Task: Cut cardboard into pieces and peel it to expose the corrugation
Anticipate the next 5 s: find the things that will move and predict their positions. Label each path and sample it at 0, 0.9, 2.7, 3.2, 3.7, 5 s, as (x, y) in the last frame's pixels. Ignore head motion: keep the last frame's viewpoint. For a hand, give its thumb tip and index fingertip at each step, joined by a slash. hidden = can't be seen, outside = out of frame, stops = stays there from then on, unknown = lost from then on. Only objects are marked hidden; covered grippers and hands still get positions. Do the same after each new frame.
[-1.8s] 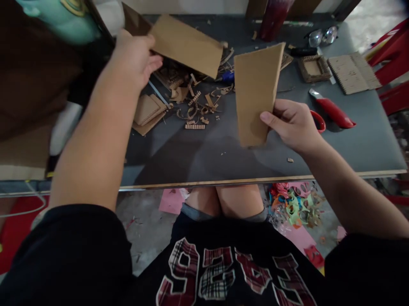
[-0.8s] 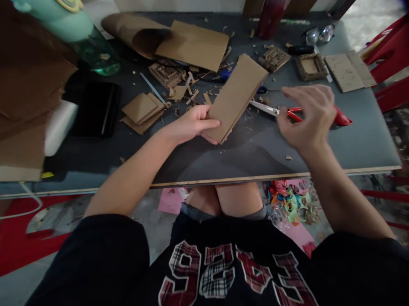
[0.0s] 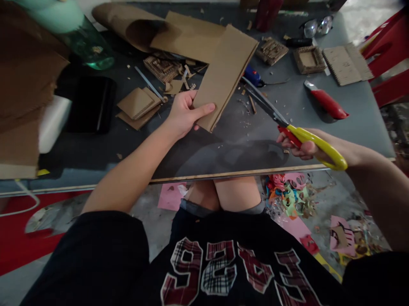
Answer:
folded cardboard strip: (225, 77) (234, 83) (231, 94) (236, 95) (239, 101) (185, 82)
scissors with red and yellow handles: (286, 127) (265, 126) (264, 131) (265, 134) (259, 134) (250, 121)
left hand: (217, 103)/(212, 102) (222, 113)/(216, 107) (227, 122)/(221, 125) (221, 113)/(218, 109) (228, 125)/(224, 122) (193, 83)/(187, 82)
right hand: (300, 146)/(279, 143) (281, 154)/(261, 143) (260, 144)/(279, 151) (257, 145)/(280, 150) (244, 146)/(270, 152) unknown

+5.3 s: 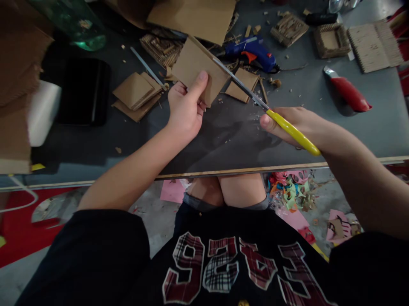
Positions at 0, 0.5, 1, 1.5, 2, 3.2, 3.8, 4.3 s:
folded cardboard strip: (201, 70) (207, 73) (211, 79) (214, 83) (222, 92) (200, 86) (142, 88) hidden
scissors with red and yellow handles: (267, 109) (270, 111) (274, 113) (277, 117) (271, 120) (299, 110) (311, 117) (309, 117)
stack of cardboard squares: (137, 95) (137, 95) (137, 95) (137, 95) (137, 95) (137, 95) (137, 95) (139, 107)
left hand: (208, 71)/(201, 74) (215, 77)/(209, 78) (222, 87)/(216, 72) (221, 91)/(216, 72) (228, 105)/(225, 91) (202, 96)/(192, 66) (147, 87)/(131, 72) (153, 125)/(141, 91)

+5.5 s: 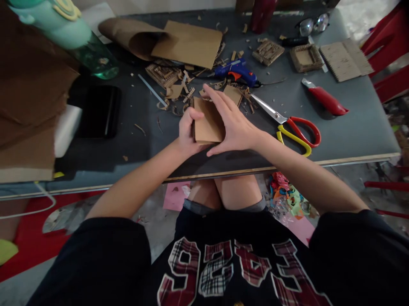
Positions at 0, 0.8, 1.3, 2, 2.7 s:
scissors with red and yellow handles: (285, 123) (285, 123) (285, 123) (287, 124) (239, 126)
stack of cardboard squares: (208, 122) (204, 120) (215, 122) (199, 102) (202, 112)
left hand: (208, 112)/(214, 112) (196, 124)/(191, 85) (221, 132)/(220, 118) (204, 104)/(203, 100) (212, 112)/(213, 106)
right hand: (207, 150)/(199, 95) (214, 121)/(212, 123) (246, 127)/(245, 107) (290, 142)/(294, 135) (234, 145)/(244, 146)

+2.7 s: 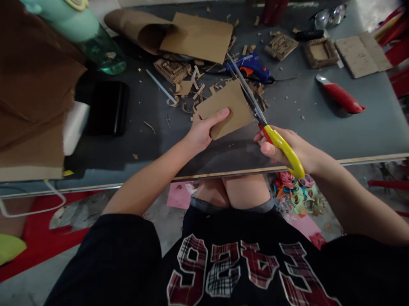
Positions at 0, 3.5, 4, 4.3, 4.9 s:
large cardboard sheet: (198, 37) (198, 37) (198, 37) (198, 37) (190, 28)
scissors with red and yellow handles: (263, 124) (312, 105) stops
right hand: (256, 145)/(259, 145) (285, 126)/(300, 106) (285, 127)/(299, 107) (285, 126)/(300, 107) (300, 123)/(314, 109)

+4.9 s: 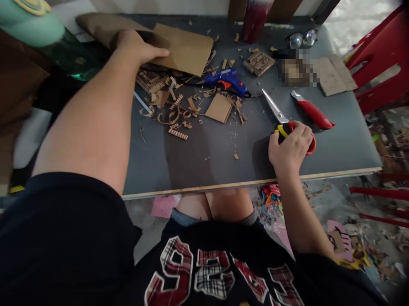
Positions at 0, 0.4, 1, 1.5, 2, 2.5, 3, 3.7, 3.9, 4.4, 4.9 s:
large cardboard sheet: (166, 41) (156, 33) (178, 116) (179, 116) (185, 118) (191, 147) (199, 145) (215, 140) (215, 140) (214, 141) (212, 142)
scissors with red and yellow handles: (284, 122) (286, 125) (283, 132) (288, 136) (287, 139) (273, 136) stops
red utility knife: (313, 111) (313, 111) (313, 111) (313, 111) (313, 111) (311, 104) (223, 141) (214, 148) (213, 147) (211, 151) (211, 150)
right hand: (276, 136)/(288, 124) (281, 140)/(292, 123) (288, 141)/(296, 133) (292, 147)/(300, 141) (295, 148)/(301, 142) (304, 113)/(315, 103) (227, 142)/(222, 136) (209, 152)/(203, 145) stops

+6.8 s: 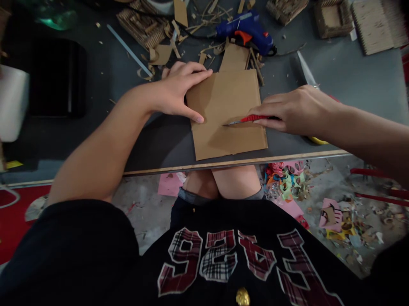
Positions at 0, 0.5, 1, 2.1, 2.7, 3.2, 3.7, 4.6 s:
large cardboard sheet: (226, 113) (227, 112) (227, 114) (218, 52) (205, 15) (201, 17) (199, 23) (207, 91)
red utility knife: (254, 119) (271, 115) (299, 111) (345, 80) stops
left hand: (204, 123)/(216, 71) (205, 123)/(216, 71) (208, 123)/(215, 71) (184, 29)/(179, 24) (173, 19)/(152, 21) (169, 24)/(158, 27) outside (196, 72)/(191, 73)
right hand: (254, 120)/(242, 115) (279, 117)/(260, 111) (305, 112)/(286, 104) (291, 8)/(265, 23) (249, 49)/outside (237, 47)/outside (252, 28)/(250, 10) (273, 6)/(250, 3)

